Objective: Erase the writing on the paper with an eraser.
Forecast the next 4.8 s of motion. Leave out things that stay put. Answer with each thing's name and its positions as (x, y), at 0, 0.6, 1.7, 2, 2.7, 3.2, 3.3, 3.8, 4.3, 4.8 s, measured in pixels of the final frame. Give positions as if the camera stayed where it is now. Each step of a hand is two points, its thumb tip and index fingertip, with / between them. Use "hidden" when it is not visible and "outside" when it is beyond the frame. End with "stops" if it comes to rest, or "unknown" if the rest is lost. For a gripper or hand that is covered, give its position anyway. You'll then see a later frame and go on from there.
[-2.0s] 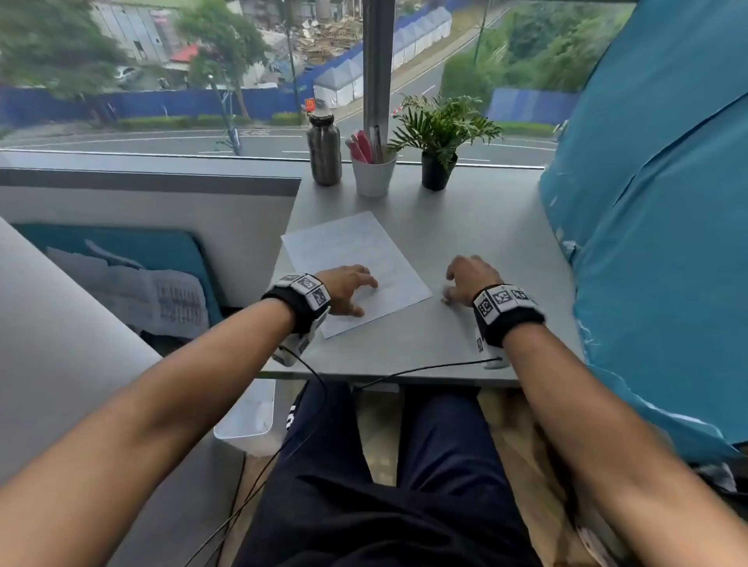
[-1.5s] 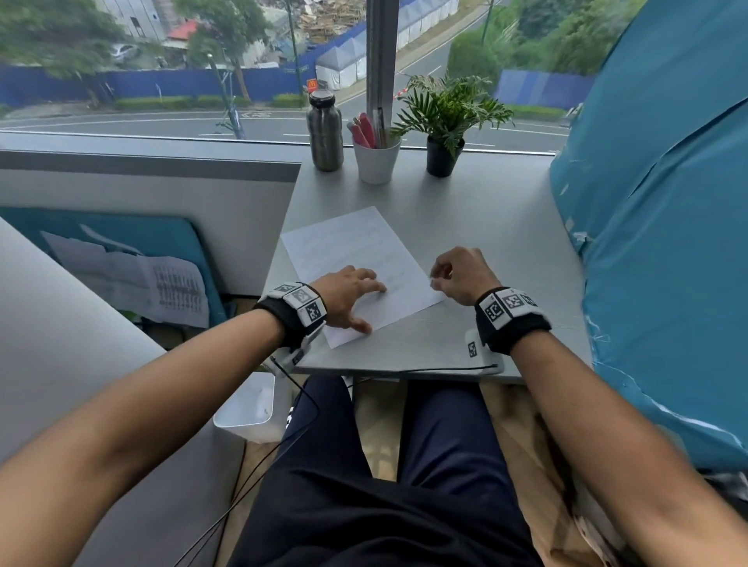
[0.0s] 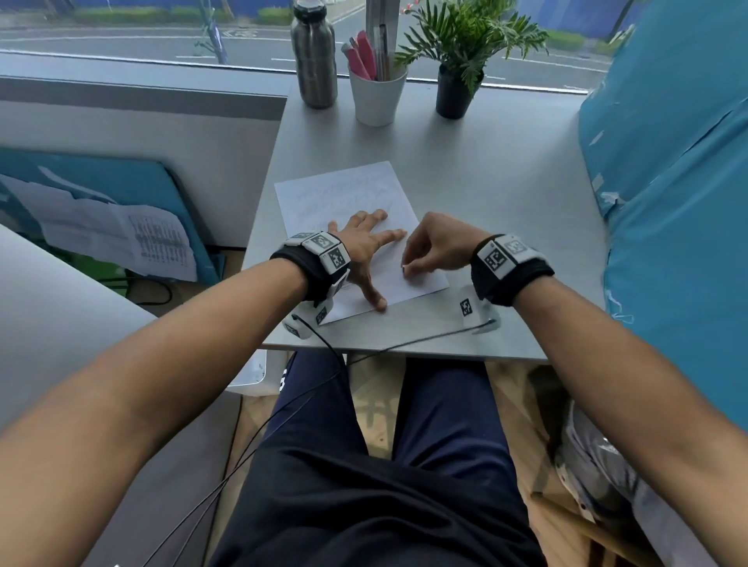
small white eraser: (404, 270) (407, 251) (394, 269) (401, 247) (398, 242) (382, 281) (385, 271) (393, 242) (386, 258) (373, 287)
left hand: (382, 311)/(402, 231) (380, 311)/(402, 232) (380, 311)/(396, 226) (378, 313)/(396, 230) (376, 314)/(395, 231) (375, 316)/(394, 228) (374, 316)/(395, 228) (372, 319)/(393, 230) (376, 318)/(387, 221) (377, 316)/(388, 220)
right hand: (408, 269)/(407, 267) (409, 253)/(410, 250) (397, 267)/(399, 265) (399, 247)/(404, 246) (399, 242)/(401, 238) (388, 282)/(389, 280) (388, 272)/(390, 267) (395, 244)/(398, 242) (391, 259)/(393, 256) (379, 290)/(380, 285)

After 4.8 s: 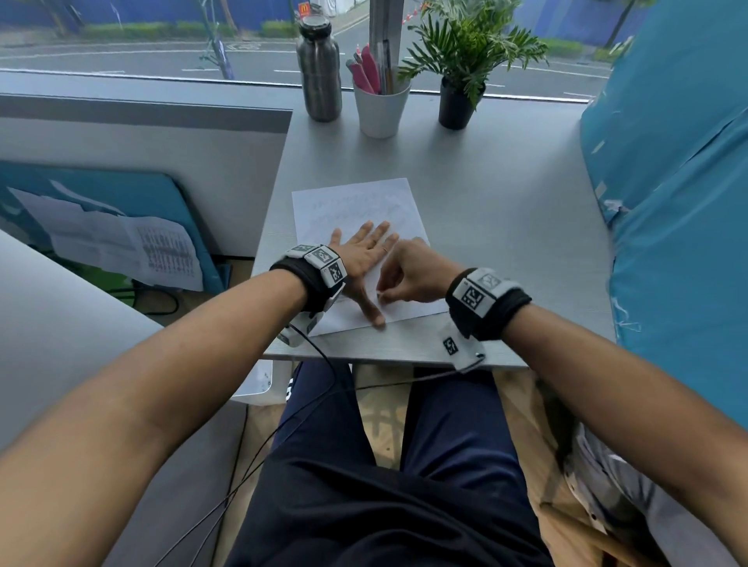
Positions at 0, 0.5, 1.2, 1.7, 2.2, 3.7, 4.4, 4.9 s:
small white eraser: (380, 297) (388, 265) (377, 290) (390, 255) (394, 274) (381, 294) (397, 275) (377, 299)
right hand: (386, 300)/(387, 296) (389, 264)/(393, 261) (381, 293)/(385, 288) (392, 258)/(398, 257) (397, 277)/(400, 272) (385, 290)/(384, 288) (398, 271)/(399, 269) (381, 297)/(382, 294)

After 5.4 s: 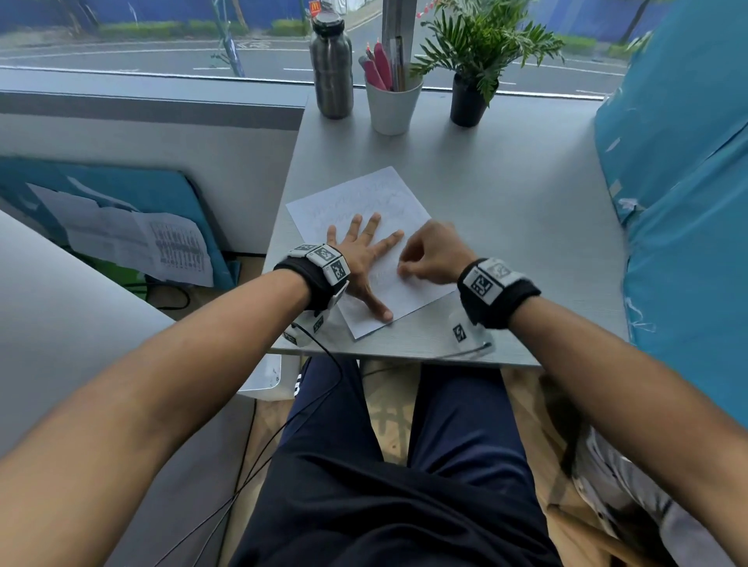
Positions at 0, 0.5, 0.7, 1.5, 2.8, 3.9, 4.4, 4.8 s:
small white eraser: (401, 270) (410, 257) (388, 292) (386, 291) (416, 252) (402, 246) (382, 276) (386, 265)
right hand: (401, 270)/(404, 267) (410, 256)/(412, 254) (391, 291)/(393, 290) (390, 293)/(392, 290) (416, 255)/(417, 252) (401, 245)/(404, 243) (385, 274)/(391, 274) (389, 262)/(392, 264)

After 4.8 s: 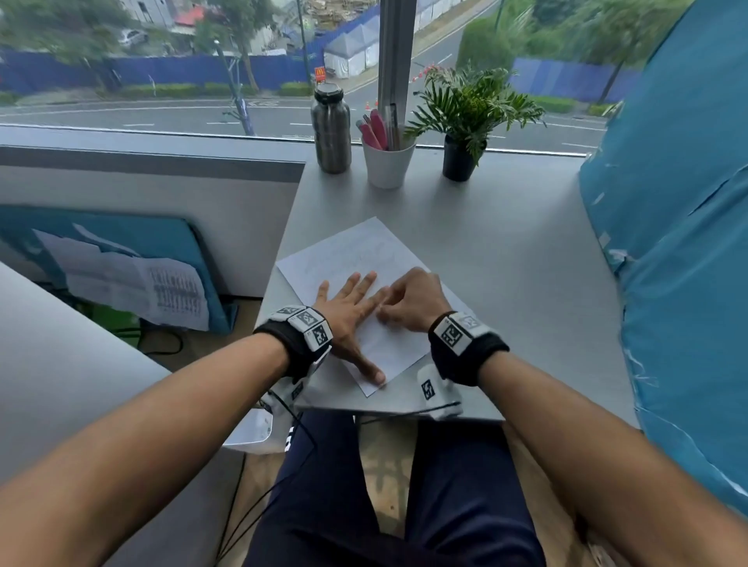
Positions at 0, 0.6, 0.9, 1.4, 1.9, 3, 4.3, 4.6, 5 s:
small white eraser: (381, 316) (376, 332) (390, 318) (393, 321) (407, 300) (404, 308) (387, 340) (431, 307) (431, 307)
left hand: (380, 384)/(388, 286) (382, 387)/(390, 284) (382, 388)/(394, 287) (382, 389)/(395, 289) (383, 388)/(395, 290) (386, 387)/(396, 289) (388, 386)/(393, 286) (385, 368)/(377, 281) (411, 389)/(427, 328)
right hand: (385, 313)/(387, 315) (381, 326)/(385, 327) (392, 315)/(394, 318) (397, 318)/(400, 324) (406, 299)/(411, 300) (405, 306)/(410, 308) (389, 341)/(396, 340) (435, 309)/(436, 305) (432, 309)/(435, 303)

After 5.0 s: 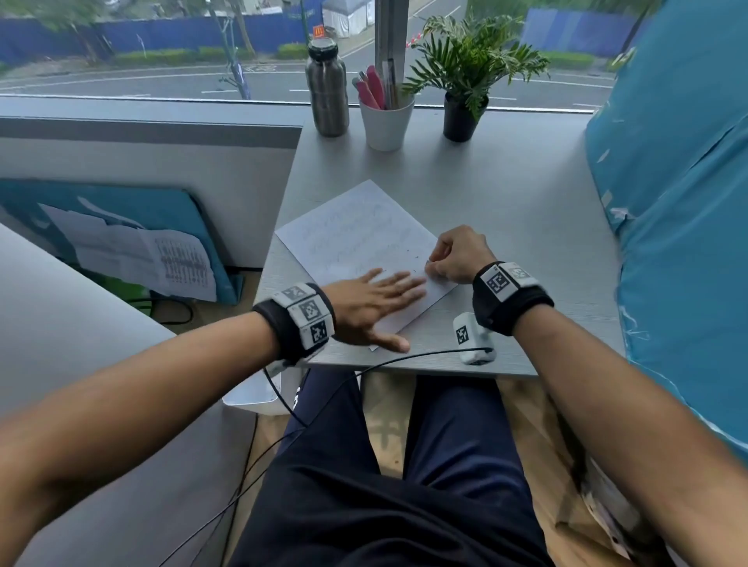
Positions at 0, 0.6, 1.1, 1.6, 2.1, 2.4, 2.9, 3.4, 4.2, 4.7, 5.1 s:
small white eraser: (429, 268) (405, 269) (376, 279) (383, 279) (404, 263) (387, 292) (397, 276) (394, 283) (391, 291) (407, 263) (400, 279)
left hand: (407, 344)/(423, 287) (375, 332)/(369, 246) (374, 343)/(377, 248) (379, 342)/(376, 247) (381, 316)/(391, 254) (381, 321)/(399, 251) (381, 319)/(400, 248) stops
right hand: (430, 269)/(432, 263) (404, 271)/(408, 263) (377, 276)/(377, 276) (384, 276)/(384, 275) (406, 267)/(404, 263) (391, 288)/(393, 288) (397, 270)/(402, 269) (399, 277)/(399, 278) (394, 291)/(398, 288) (412, 260)/(413, 262) (405, 276)/(405, 275)

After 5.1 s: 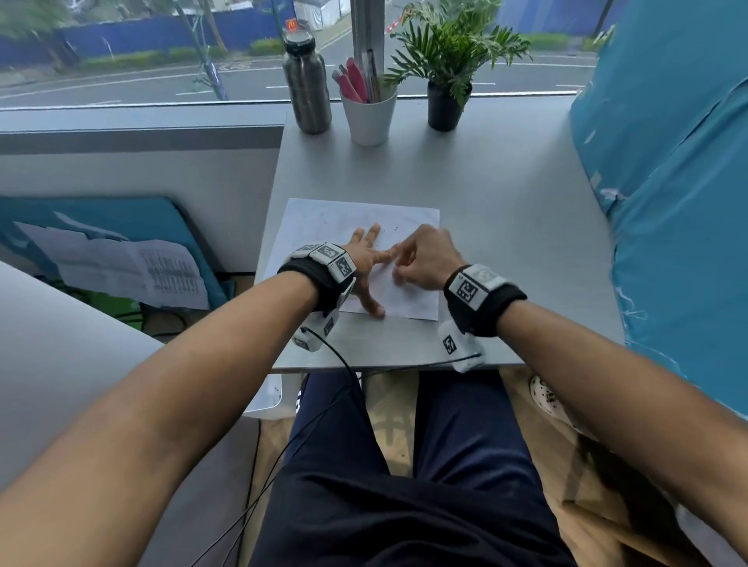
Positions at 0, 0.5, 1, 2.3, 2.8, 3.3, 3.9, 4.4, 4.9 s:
small white eraser: (396, 276) (395, 280) (402, 264) (409, 274) (409, 283) (410, 299) (425, 266) stops
left hand: (378, 317)/(399, 244) (378, 318)/(399, 245) (378, 318)/(399, 242) (376, 322)/(404, 244) (375, 321)/(404, 243) (376, 321)/(406, 242) (376, 320)/(402, 241) (408, 329)/(418, 264) (418, 345)/(431, 296)
right hand: (401, 272)/(401, 272) (401, 281)/(401, 276) (405, 265)/(411, 262) (411, 276)/(419, 272) (414, 285)/(418, 282) (413, 302)/(421, 298) (425, 269)/(426, 261) stops

